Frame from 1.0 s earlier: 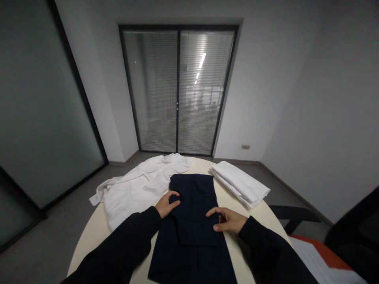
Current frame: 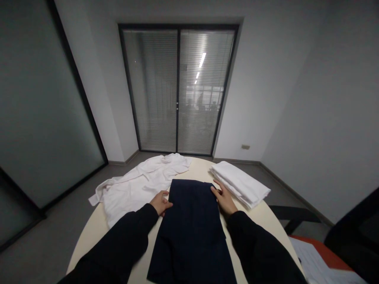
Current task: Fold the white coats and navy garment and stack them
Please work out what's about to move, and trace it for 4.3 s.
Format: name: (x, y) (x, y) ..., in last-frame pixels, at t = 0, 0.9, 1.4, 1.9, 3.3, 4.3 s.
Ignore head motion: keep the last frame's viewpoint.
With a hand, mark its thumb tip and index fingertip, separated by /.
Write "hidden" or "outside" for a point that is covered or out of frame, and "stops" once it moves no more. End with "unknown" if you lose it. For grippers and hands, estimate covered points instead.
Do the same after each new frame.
left hand: (174, 203)/(168, 194) (179, 180)/(174, 176) (180, 184)/(177, 173) (180, 195)/(174, 179) (184, 261)/(192, 216) (178, 202)/(178, 193)
right hand: (212, 189)/(213, 181) (207, 188)/(204, 180) (207, 188)/(208, 177) (209, 195)/(212, 180) (199, 253)/(191, 210) (205, 204)/(209, 189)

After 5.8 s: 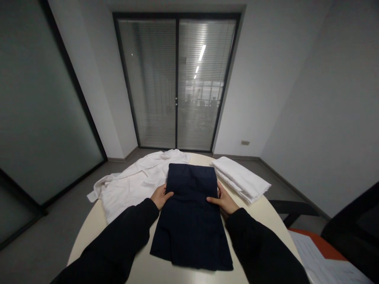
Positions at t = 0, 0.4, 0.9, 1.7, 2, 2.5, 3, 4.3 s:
navy garment: (191, 213) (192, 217) (193, 215) (193, 222) (193, 214) stops
left hand: (177, 193)/(177, 184) (176, 195)/(178, 185) (173, 192)/(174, 193) (173, 200)/(174, 194) (169, 193)/(172, 190) (186, 247)/(190, 222) (184, 242)/(187, 225) unknown
right hand: (209, 198)/(210, 176) (209, 199)/(205, 184) (211, 198)/(208, 192) (214, 203)/(209, 196) (220, 194)/(213, 190) (206, 240)/(198, 216) (206, 246)/(205, 237) (201, 218)/(211, 193)

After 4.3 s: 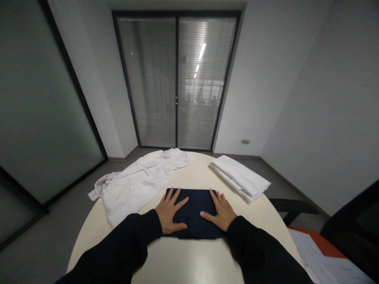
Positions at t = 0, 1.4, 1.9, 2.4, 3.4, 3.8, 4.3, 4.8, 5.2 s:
navy garment: (194, 213) (194, 213) (194, 213) (195, 210) (224, 158) (238, 168) (242, 169) stops
right hand: (201, 215)/(210, 190) (201, 201)/(199, 188) (205, 212)/(209, 190) (208, 202)/(207, 196) (236, 162)/(245, 151) (245, 169)/(255, 166) (251, 168)/(266, 162) (237, 177)/(233, 170) (227, 184)/(222, 174)

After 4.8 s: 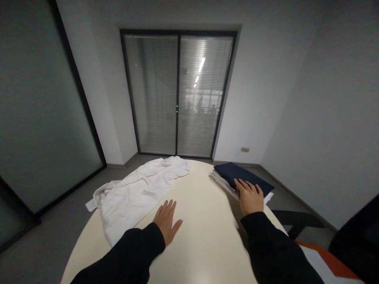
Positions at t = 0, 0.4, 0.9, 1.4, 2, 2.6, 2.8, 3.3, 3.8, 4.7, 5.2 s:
white coat: (137, 194) (137, 194) (138, 191) (142, 194) (157, 195) (159, 197) (163, 198) (175, 196) (201, 234) (192, 234) (191, 230)
left hand: (179, 220)/(175, 203) (175, 214)/(172, 200) (153, 199)/(159, 192) (172, 209)/(180, 205) (154, 189)/(155, 180) (140, 182)/(144, 179) (158, 191)/(163, 188) (183, 218)/(186, 209) (153, 198)/(158, 191) (167, 192)/(175, 199) (160, 211)/(158, 214)
right hand: (240, 188)/(235, 181) (229, 196)/(224, 185) (214, 206)/(208, 197) (212, 208)/(203, 198) (190, 212)/(182, 208) (191, 212)/(184, 207) (193, 211)/(190, 191) (198, 209)/(193, 201) (220, 201)/(219, 202) (213, 209)/(208, 214) (230, 212)/(226, 207)

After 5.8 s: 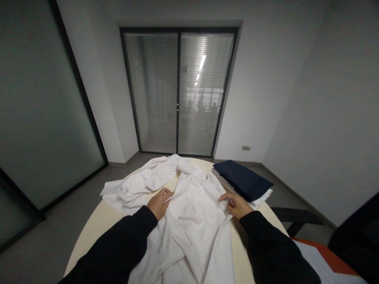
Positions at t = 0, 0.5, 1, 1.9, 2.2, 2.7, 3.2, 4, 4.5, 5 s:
left hand: (168, 201)/(176, 195) (175, 183)/(174, 181) (182, 185)/(187, 174) (182, 213)/(185, 199) (177, 211)/(182, 199) (191, 252)/(190, 248) (190, 280)/(191, 265) outside unknown
right hand: (231, 208)/(220, 203) (223, 207)/(218, 196) (222, 208)/(217, 195) (220, 222)/(206, 218) (232, 220)/(222, 225) (217, 218)/(217, 224) (230, 240)/(228, 240) (221, 216)/(216, 212) (221, 218)/(217, 211) (221, 227)/(214, 213)

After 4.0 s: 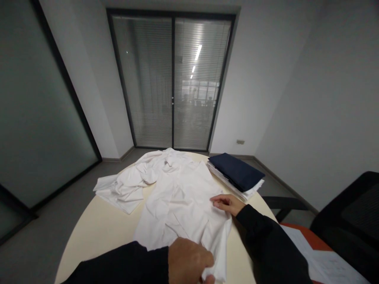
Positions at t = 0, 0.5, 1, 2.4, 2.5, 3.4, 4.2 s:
white coat: (185, 215) (189, 217) hidden (171, 214) (171, 214) (171, 216) (170, 217)
right hand: (215, 206)/(211, 202) (215, 207)/(211, 201) (215, 216)/(208, 203) (196, 223)/(198, 209) (203, 231)/(202, 212) (202, 218)/(203, 193) (207, 217)/(205, 191)

